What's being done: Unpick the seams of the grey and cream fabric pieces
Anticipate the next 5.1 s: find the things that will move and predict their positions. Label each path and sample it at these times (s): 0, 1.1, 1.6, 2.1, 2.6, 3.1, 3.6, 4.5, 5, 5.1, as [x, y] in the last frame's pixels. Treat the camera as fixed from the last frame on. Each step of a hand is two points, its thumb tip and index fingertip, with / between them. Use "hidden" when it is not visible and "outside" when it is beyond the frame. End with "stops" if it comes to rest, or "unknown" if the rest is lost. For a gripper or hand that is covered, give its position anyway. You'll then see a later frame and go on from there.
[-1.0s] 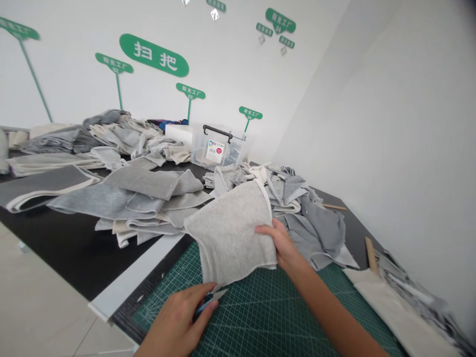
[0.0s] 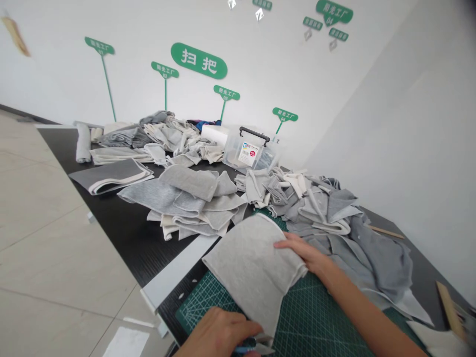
darker grey angular fabric piece: [339, 203] [338, 202] [367, 230] [436, 295] outside outside outside outside outside outside
blue-handled thread snips: [254, 348] hidden [257, 332] [256, 338] outside outside outside outside outside outside
right hand: [278, 244]/[273, 238] [331, 203]/[350, 199] unknown

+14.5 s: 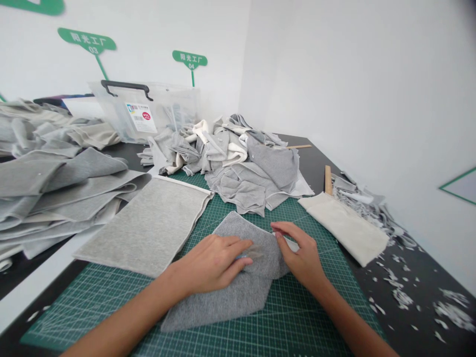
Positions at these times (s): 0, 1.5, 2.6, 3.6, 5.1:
left hand: [248, 260]/[253, 249] [247, 260]/[248, 258] [247, 259]/[248, 253] [248, 259]/[247, 257] [249, 259]/[249, 253]

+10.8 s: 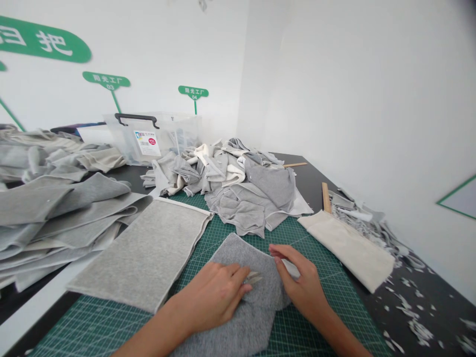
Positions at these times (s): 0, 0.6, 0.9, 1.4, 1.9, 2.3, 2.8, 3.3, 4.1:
darker grey angular fabric piece: [238, 305] [238, 301] [239, 299] [240, 294] [243, 286] [245, 282] [235, 297] [229, 299] [237, 297]
blue-handled thread snips: [250, 279] [253, 282] [252, 279] [257, 280] [244, 264] [243, 266] [227, 334] [211, 342] [117, 331]
left hand: [247, 288]/[246, 285] [248, 290]/[249, 290] [249, 287]/[249, 285] [252, 289]/[254, 290] [241, 270]/[245, 269] [239, 275]/[242, 276] [222, 350]/[227, 329] outside/[217, 337] [116, 340]/[134, 307]
right hand: [278, 259]/[270, 249] [279, 258]/[271, 248] [278, 259]/[270, 249] [278, 259]/[271, 250] [277, 259]/[269, 250] [276, 260]/[269, 250] [275, 261]/[268, 250] [271, 262]/[266, 250] [264, 276]/[250, 264]

